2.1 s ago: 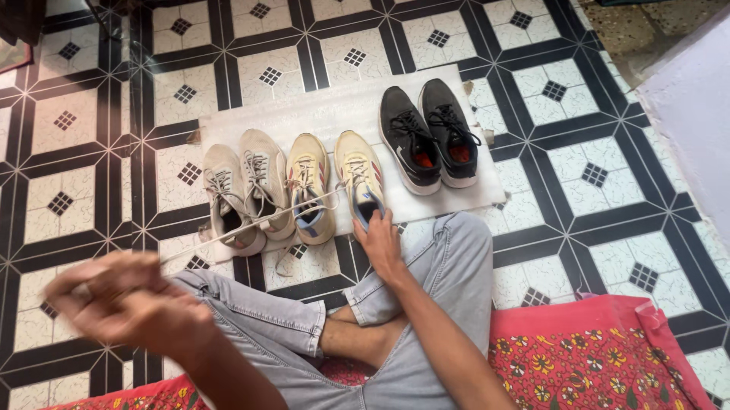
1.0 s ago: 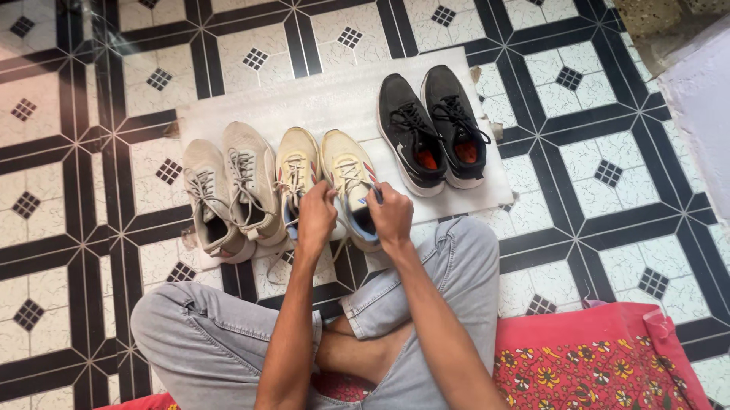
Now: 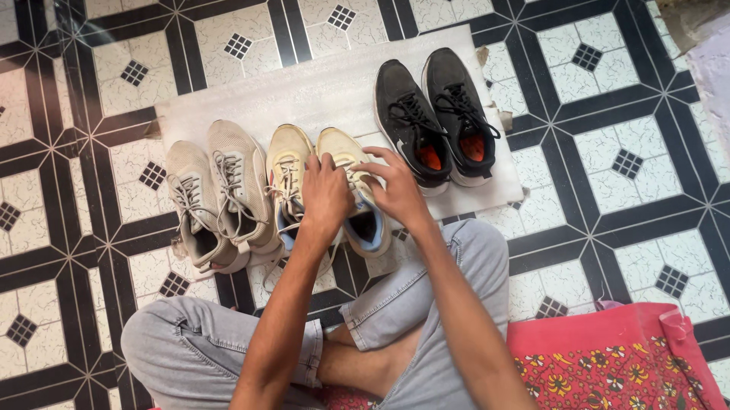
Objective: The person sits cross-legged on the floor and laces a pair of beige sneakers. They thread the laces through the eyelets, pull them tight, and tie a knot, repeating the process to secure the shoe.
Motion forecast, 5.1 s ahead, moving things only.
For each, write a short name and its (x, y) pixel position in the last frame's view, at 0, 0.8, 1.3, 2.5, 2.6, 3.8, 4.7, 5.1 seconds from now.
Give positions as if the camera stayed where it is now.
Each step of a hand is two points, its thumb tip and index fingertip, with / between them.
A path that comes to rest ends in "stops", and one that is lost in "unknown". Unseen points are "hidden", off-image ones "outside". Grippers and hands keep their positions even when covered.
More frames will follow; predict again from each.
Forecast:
left hand: (342, 189)/(340, 184) (345, 192)/(342, 189) (344, 178)/(342, 177) stops

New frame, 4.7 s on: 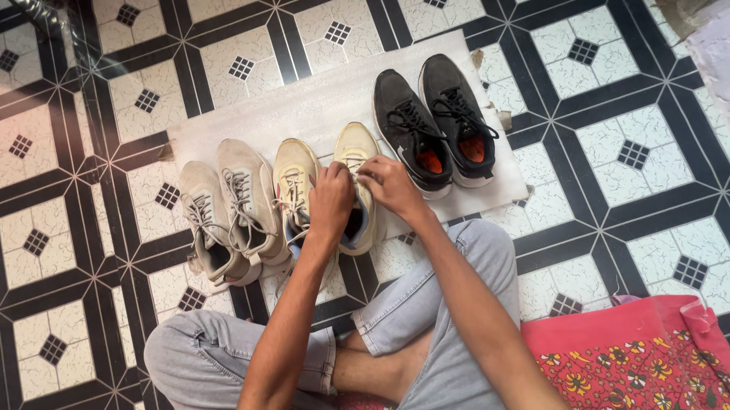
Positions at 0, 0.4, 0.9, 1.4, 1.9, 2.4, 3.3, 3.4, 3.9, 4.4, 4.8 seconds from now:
left hand: (349, 181)/(347, 179) (349, 186)/(351, 179) (352, 182)/(352, 183) (350, 181)/(348, 174) (352, 182)/(352, 181) (348, 178)/(349, 179) (344, 201)/(345, 194) (343, 200)/(344, 195) (352, 205)/(350, 205) (354, 205)/(354, 201) (363, 212)/(358, 184)
right hand: (360, 178)/(358, 172) (362, 184)/(359, 174) (364, 180)/(364, 173) (360, 179)/(362, 174) (361, 177)/(364, 173) (364, 176)/(366, 171) (370, 208)/(373, 181) (374, 207)/(376, 183) (372, 198)/(366, 180) (371, 186)/(373, 188) (371, 185)/(372, 185)

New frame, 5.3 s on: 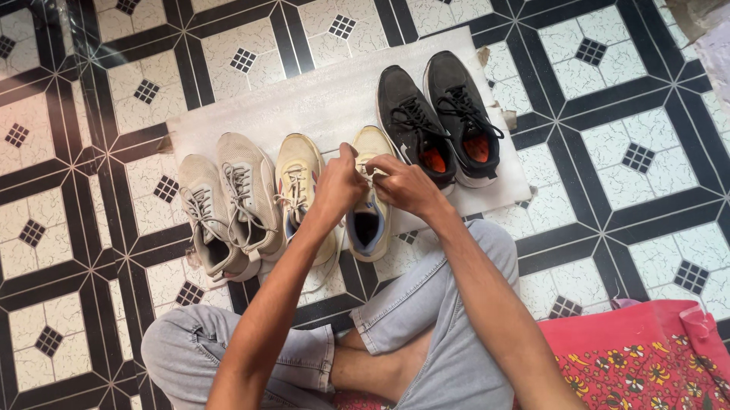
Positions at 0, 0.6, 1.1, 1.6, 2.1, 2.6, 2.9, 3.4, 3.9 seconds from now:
beige sneaker with blue lining: (370, 194) (369, 192) (370, 189) (370, 190) (364, 194) (364, 186) (359, 190) (354, 198) (357, 197)
white shoelace: (365, 171) (366, 172) (368, 174) (365, 179) (354, 184) (348, 183) (342, 207) (338, 205) (349, 192)
left hand: (360, 181)/(353, 156) (356, 190)/(361, 168) (361, 191)/(359, 181) (359, 193)/(355, 185) (343, 205)/(337, 210) (327, 210)/(331, 225) (306, 240)/(306, 256) (311, 241)/(325, 238) (362, 224)/(354, 210)
right hand: (376, 186)/(371, 180) (376, 190)/(376, 186) (373, 218)/(380, 177) (378, 214)/(389, 181) (377, 220)/(383, 178) (383, 211)/(392, 182) (385, 214)/(391, 183) (379, 227)/(387, 194) (379, 220)/(389, 198)

